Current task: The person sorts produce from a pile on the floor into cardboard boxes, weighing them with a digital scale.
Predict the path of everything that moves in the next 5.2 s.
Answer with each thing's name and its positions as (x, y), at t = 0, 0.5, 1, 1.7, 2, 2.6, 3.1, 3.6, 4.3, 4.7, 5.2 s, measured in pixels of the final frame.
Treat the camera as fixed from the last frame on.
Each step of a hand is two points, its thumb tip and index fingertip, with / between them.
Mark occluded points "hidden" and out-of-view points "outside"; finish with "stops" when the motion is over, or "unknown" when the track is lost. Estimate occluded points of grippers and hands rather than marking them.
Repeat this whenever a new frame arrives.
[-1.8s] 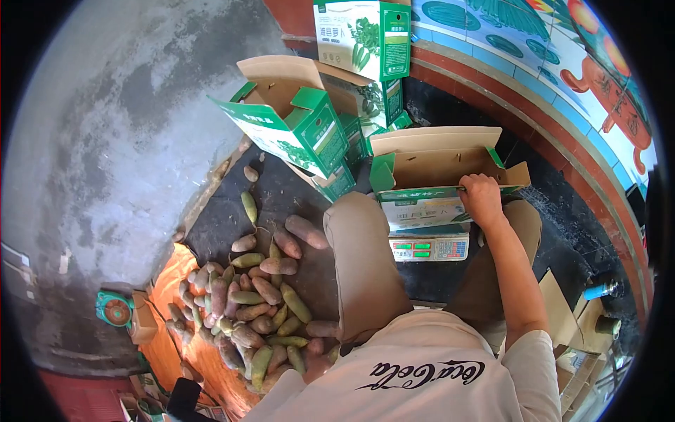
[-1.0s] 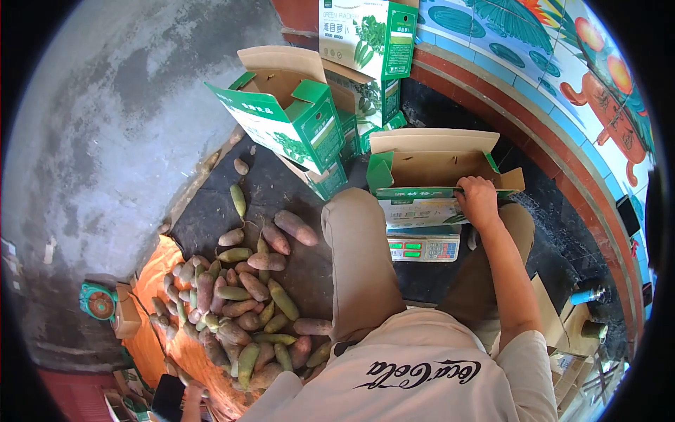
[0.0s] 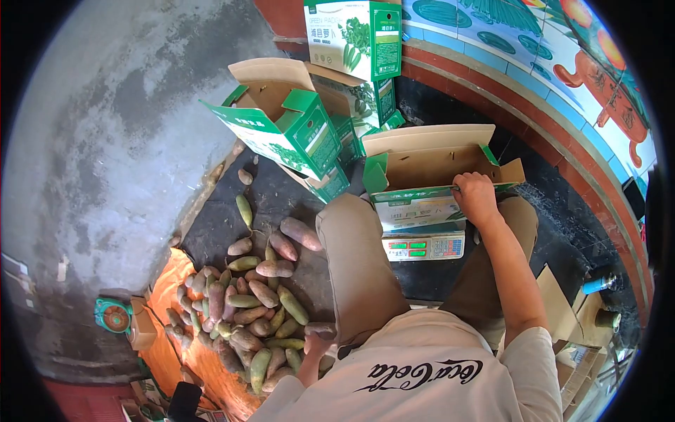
large brownish-green radish: (323, 339) (286, 225) (419, 161) (434, 171) (450, 177) hidden hidden hidden hidden hidden hidden
left hand: (335, 344)/(315, 334) (288, 238)/(259, 232) (419, 177)/(397, 141) (436, 179)/(421, 159) (422, 163)/(415, 146) (323, 315)/(318, 311) (338, 351)/(332, 345) (341, 357)/(336, 349) (345, 356)/(343, 344) (348, 353)/(346, 342) (346, 350)/(344, 347)

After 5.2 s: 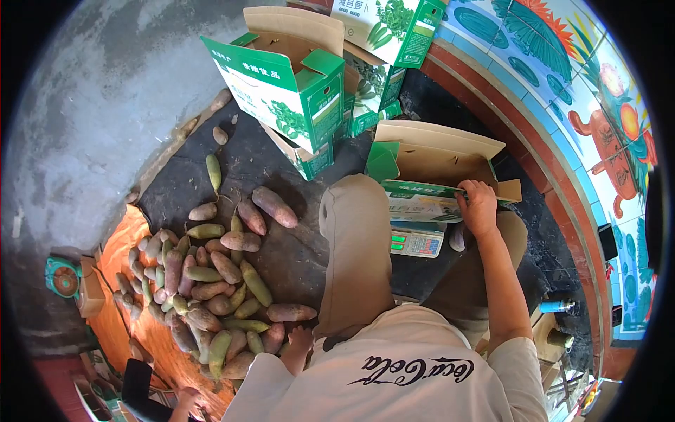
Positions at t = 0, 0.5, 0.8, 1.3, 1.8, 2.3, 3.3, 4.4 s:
long green radish: hidden (286, 340) (289, 308) (291, 160) (436, 162) (439, 183) stops
left hand: (311, 337)/(308, 333) (293, 333)/(288, 328) (288, 299)/(279, 292) (286, 165)/(271, 155) (430, 144)/(424, 116) (274, 244)/(270, 238) (312, 341)/(307, 330) (326, 331)/(320, 327)
right hand: (459, 195)/(463, 189) (459, 196)/(464, 190) (460, 198)/(465, 193) (462, 202)/(463, 201) (461, 204)/(461, 201) (457, 204)/(462, 200) (522, 190)/(523, 191) (519, 205)/(521, 214)

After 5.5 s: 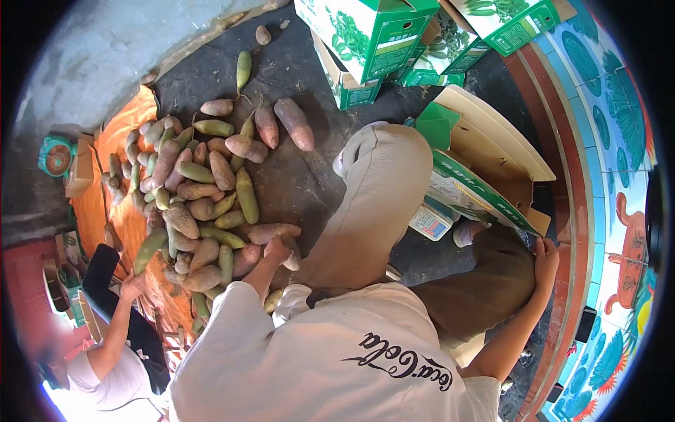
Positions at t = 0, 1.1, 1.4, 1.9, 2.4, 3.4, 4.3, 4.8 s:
thick brown radish: (288, 254) (424, 91) (493, 148) (484, 180) hidden hidden hidden hidden
left hand: (291, 253)/(281, 238) (425, 103)/(402, 57) (501, 161)/(513, 123) (351, 127)/(352, 107) (270, 244)/(267, 240) (183, 275)/(179, 257) (223, 272)/(216, 260) (285, 286)/(280, 270)
right hand: (540, 238)/(537, 245) (507, 230)/(523, 216) (506, 232)/(522, 217) (505, 228)/(521, 213) (505, 224)/(520, 211) (501, 218)/(512, 205) stops

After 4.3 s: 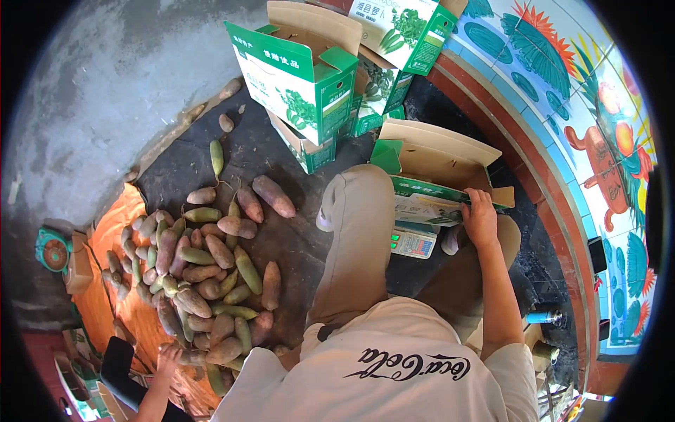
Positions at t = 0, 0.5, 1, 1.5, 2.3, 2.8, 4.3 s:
open green and white cardboard box: (438, 175) (437, 177) (442, 177) (451, 182) (462, 183) (455, 180) (430, 177)
long pinkish-brown radish: hidden hidden (283, 294) (284, 150) (444, 190) stops
left hand: (242, 343)/(233, 334) (304, 343)/(296, 330) (295, 302)/(276, 285) (306, 170)/(278, 150) (438, 157)/(429, 122) (270, 246)/(264, 241) (283, 298)/(264, 293)
right hand: (465, 207)/(469, 190) (465, 206)/(468, 191) (465, 208)/(469, 195) (464, 212)/(469, 205) (461, 213)/(468, 203) (460, 212)/(468, 198) (460, 201)/(461, 190)

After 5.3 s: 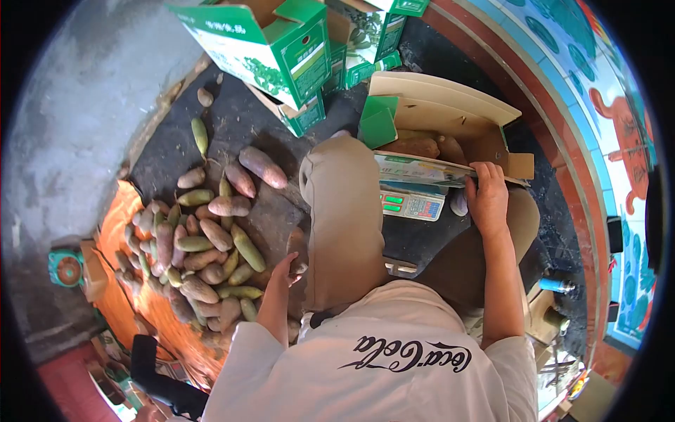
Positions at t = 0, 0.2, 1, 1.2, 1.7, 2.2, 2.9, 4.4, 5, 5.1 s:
open green and white cardboard box: (441, 137) (445, 140) (462, 146) (466, 145) (467, 148) (464, 151) (453, 146) (445, 143) (468, 150) (470, 149)
tapered reddish-brown radish: (297, 251) (283, 223) (458, 139) (441, 136) (435, 155) hidden hidden hidden hidden hidden
plump brown radish: hidden hidden hidden hidden hidden hidden hidden (255, 275) (304, 88) (354, 85)
left hand: (298, 253)/(298, 257) (279, 235)/(280, 236) (435, 133)/(439, 95) (425, 137)/(441, 112) (397, 121)/(396, 100) (266, 230)/(261, 229) (270, 317)/(257, 308) (261, 274)/(242, 275) (358, 94)/(309, 62) (421, 102)/(380, 60)
right hand: (472, 181)/(475, 166) (470, 182)/(476, 171) (467, 188)/(476, 177) (468, 189)/(477, 178) (469, 188)/(479, 171) (479, 187)/(490, 165) (537, 183)/(538, 184) (522, 188)/(525, 185) (489, 195)/(494, 181) (488, 196)/(494, 184)

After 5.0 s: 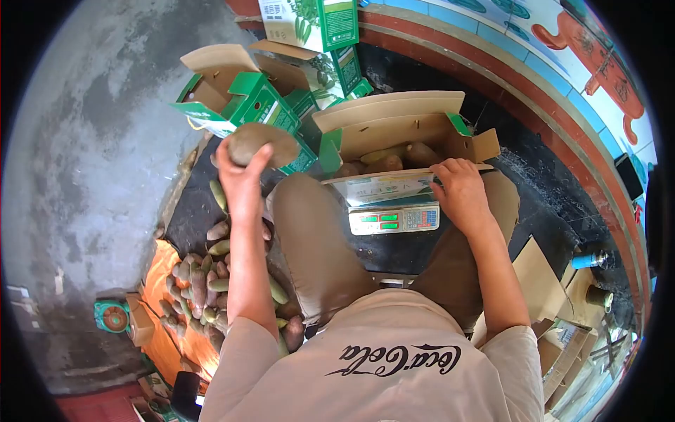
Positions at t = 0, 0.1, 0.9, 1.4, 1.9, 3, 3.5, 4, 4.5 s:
open green and white cardboard box: (399, 151) (401, 149) (397, 150) (389, 158) (377, 162) (373, 170) (397, 146) (409, 146) (425, 158)
plump brown radish: (263, 145) (301, 129) (381, 144) stops
left hand: (267, 146)/(238, 134) (317, 131)/(286, 112) (247, 175)/(241, 168) (285, 313)/(280, 314) (290, 333)/(270, 326) (269, 288)/(260, 281) (249, 198)/(241, 183) (363, 171)/(360, 155) (382, 173)/(375, 167)
right hand: (436, 186)/(435, 170) (436, 187)/(437, 172) (434, 185)/(436, 166) (435, 175)/(434, 154) (434, 169)/(432, 156) (454, 152)/(454, 143) (451, 147)/(452, 140) (409, 100)/(406, 91) (425, 119)/(424, 119)

